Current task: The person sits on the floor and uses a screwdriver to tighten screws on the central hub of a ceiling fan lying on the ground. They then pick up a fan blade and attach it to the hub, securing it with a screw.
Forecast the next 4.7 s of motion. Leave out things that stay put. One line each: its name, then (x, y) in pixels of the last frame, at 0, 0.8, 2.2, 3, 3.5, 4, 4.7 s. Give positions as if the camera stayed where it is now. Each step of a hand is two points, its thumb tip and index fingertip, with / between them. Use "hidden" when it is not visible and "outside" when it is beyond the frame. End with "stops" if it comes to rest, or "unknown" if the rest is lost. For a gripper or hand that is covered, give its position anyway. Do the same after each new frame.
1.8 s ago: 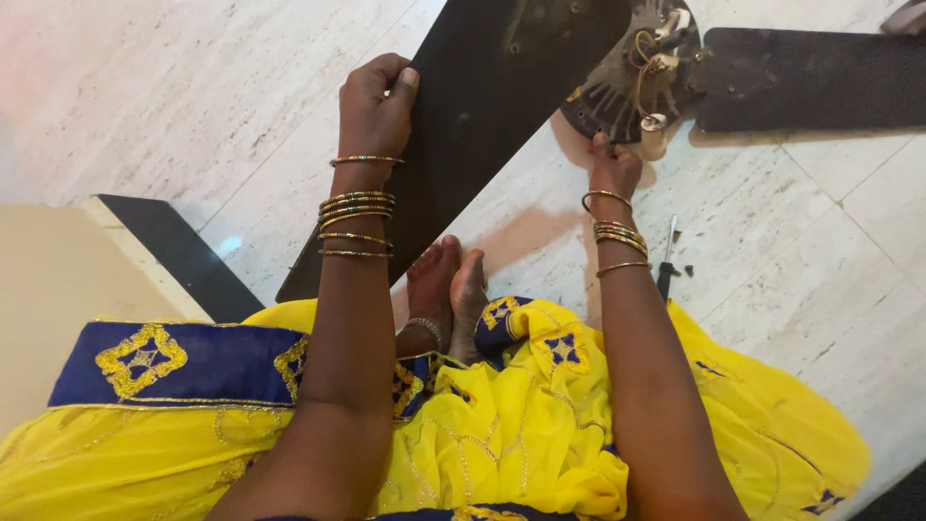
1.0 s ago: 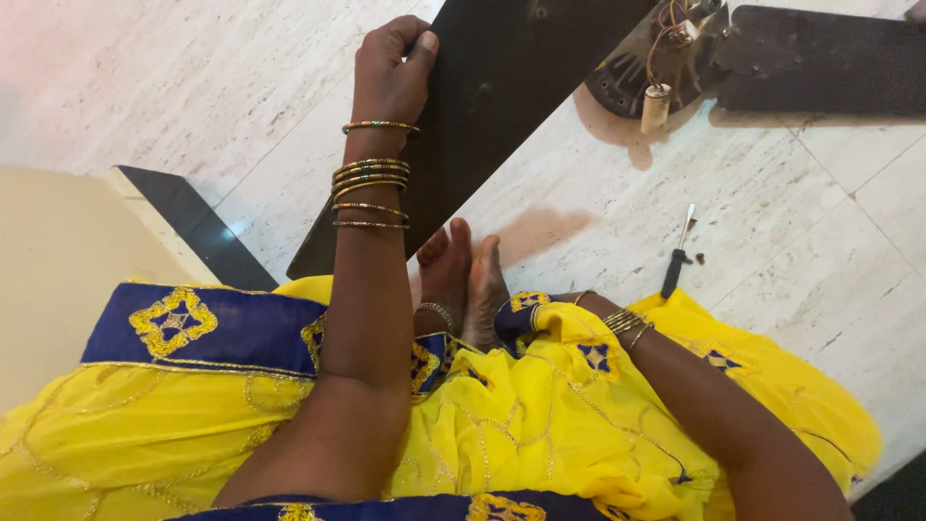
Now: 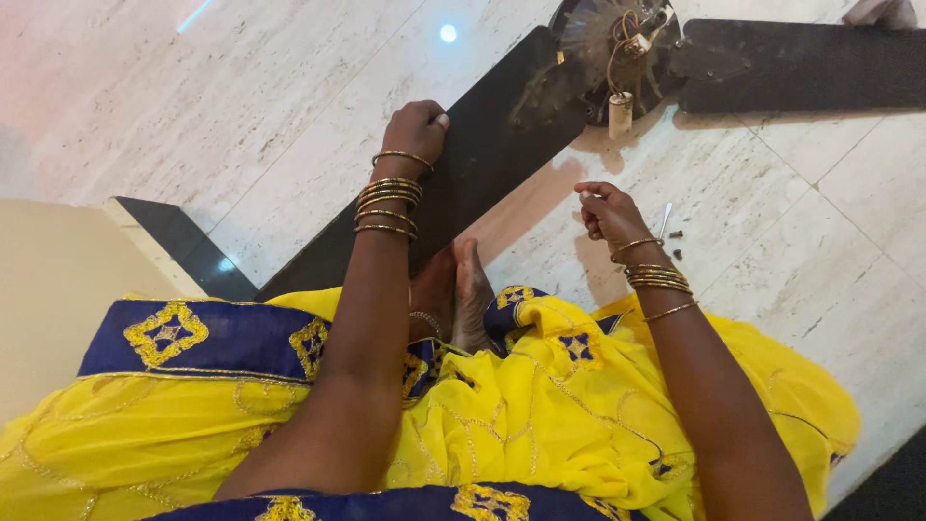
detached black fan blade: (441, 181) (442, 204) (437, 201) (437, 198) (439, 195) (440, 193) hidden
black ceiling fan with motor hub: (615, 55) (615, 55) (609, 25) stops
small metal screw: (584, 194) (553, 205) hidden hidden hidden (569, 147) (575, 140)
left hand: (445, 119)/(441, 122) (451, 140)/(446, 143) (443, 139)/(441, 140) stops
right hand: (582, 199)/(576, 192) (549, 205)/(549, 201) (646, 88)/(638, 107) (627, 101)/(618, 113) (576, 139)/(574, 142) (565, 153)/(571, 140) (577, 140)/(584, 134)

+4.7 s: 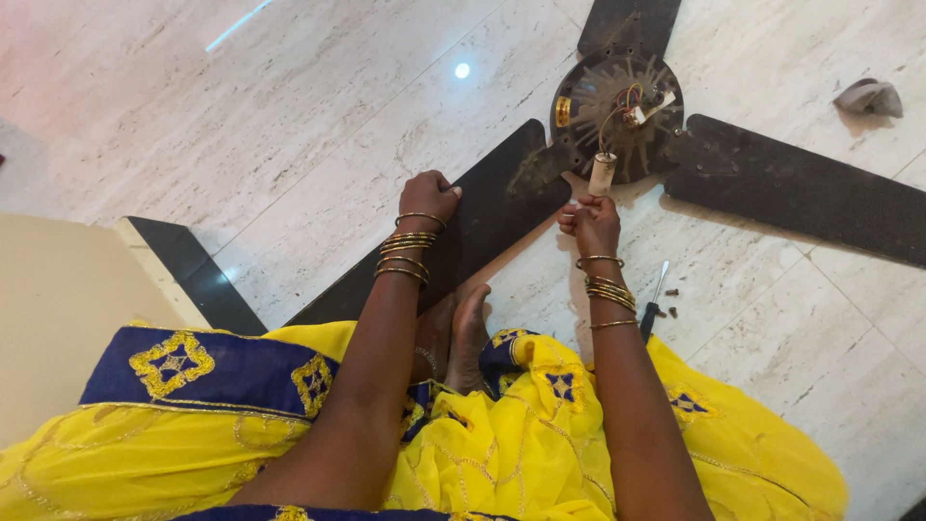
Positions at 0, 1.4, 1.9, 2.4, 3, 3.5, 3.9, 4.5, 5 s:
small metal screw: (574, 204) (586, 181) (580, 168) (578, 158) (579, 153) (580, 150) (581, 147) (573, 147) (573, 150)
right hand: (576, 205)/(583, 200) (584, 185)/(589, 181) (580, 171)/(585, 161) (582, 161)/(585, 152) (575, 152)/(575, 148) (575, 151)/(575, 145) (587, 149)/(587, 140) (578, 149)/(578, 143) (577, 151)/(576, 144)

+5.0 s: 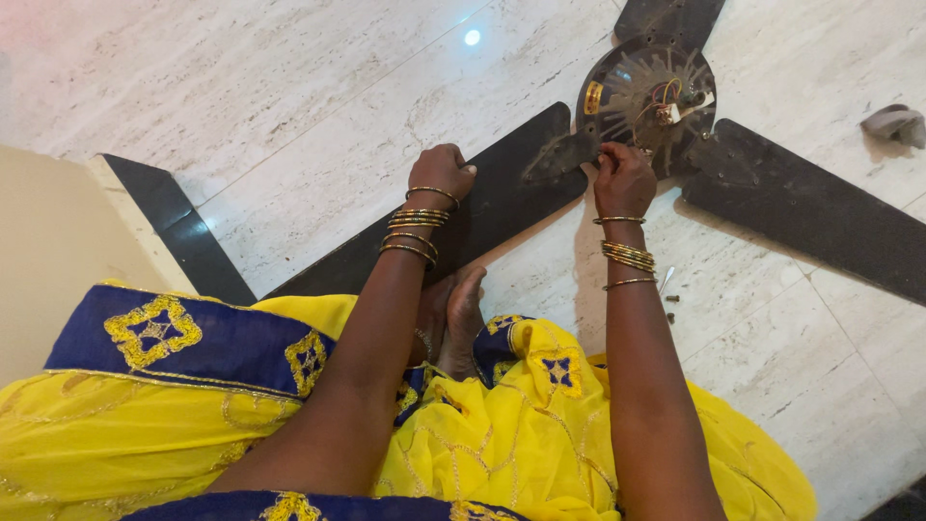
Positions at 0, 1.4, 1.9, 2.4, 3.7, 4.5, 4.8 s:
detached black fan blade: (451, 219) (433, 228) (438, 227) (439, 229) (441, 230) (442, 228) (448, 226)
small metal screw: (599, 153) (580, 166) (582, 163) hidden hidden (584, 154) (584, 154)
right hand: (603, 155)/(604, 148) (583, 162)/(586, 160) (583, 160)/(593, 166) (584, 162)/(598, 164) (581, 169)/(594, 164) (724, 298)/(734, 303) (711, 326)/(718, 328)

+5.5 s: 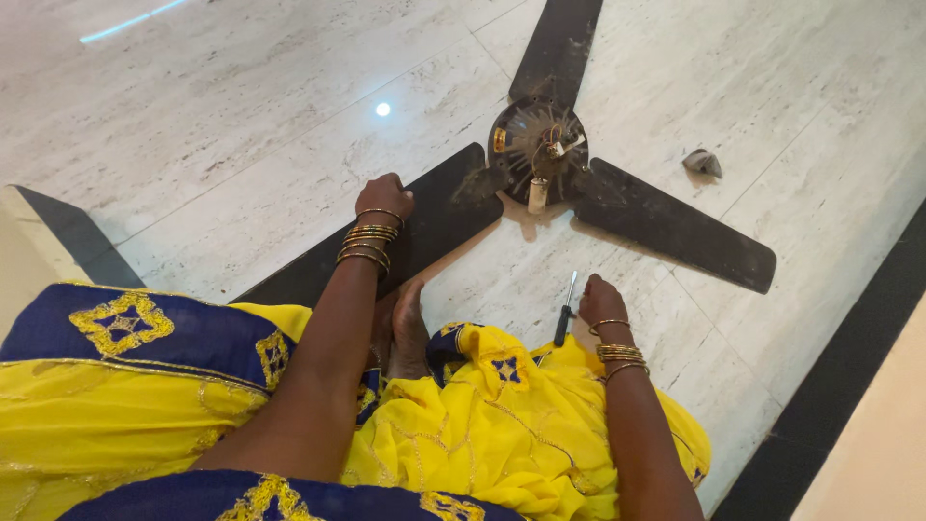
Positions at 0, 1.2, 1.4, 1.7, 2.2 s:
detached black fan blade: (394, 243) (391, 252) (382, 253) (370, 257) (371, 257)
right hand: (587, 294)/(588, 291) (508, 166)/(509, 160) (506, 166)/(506, 162) stops

